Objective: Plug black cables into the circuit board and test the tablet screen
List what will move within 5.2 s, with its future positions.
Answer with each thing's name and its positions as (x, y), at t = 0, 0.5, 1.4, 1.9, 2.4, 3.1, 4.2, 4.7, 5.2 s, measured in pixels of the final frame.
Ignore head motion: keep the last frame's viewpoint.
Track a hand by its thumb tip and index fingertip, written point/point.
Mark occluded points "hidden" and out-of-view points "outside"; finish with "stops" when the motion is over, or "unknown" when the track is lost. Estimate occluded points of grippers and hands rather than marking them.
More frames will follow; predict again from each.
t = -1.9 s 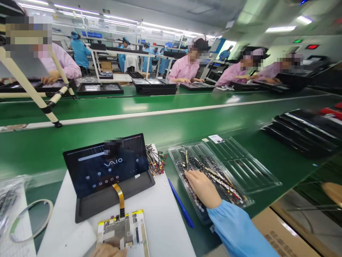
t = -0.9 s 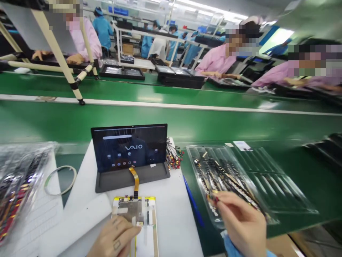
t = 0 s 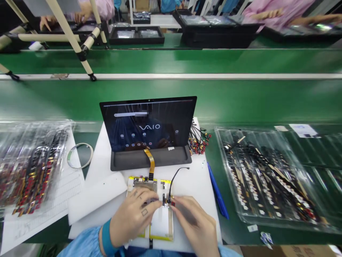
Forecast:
small white foam pad: (97, 198) (97, 198) (97, 198) (97, 198) (97, 198) (97, 198) (97, 192) (146, 201) (132, 197)
left hand: (151, 204)/(163, 203) (153, 206)/(164, 203) (152, 207)/(165, 204) (151, 206)/(163, 202) (151, 205)/(166, 202) (146, 163)/(146, 146) (86, 205)/(85, 183) (134, 205)/(139, 181) (118, 199)/(125, 181)
right hand: (179, 208)/(175, 203) (176, 204)/(173, 199) (175, 204)/(172, 201) (175, 204)/(171, 202) (173, 202)/(170, 200) (181, 203)/(177, 192) unknown

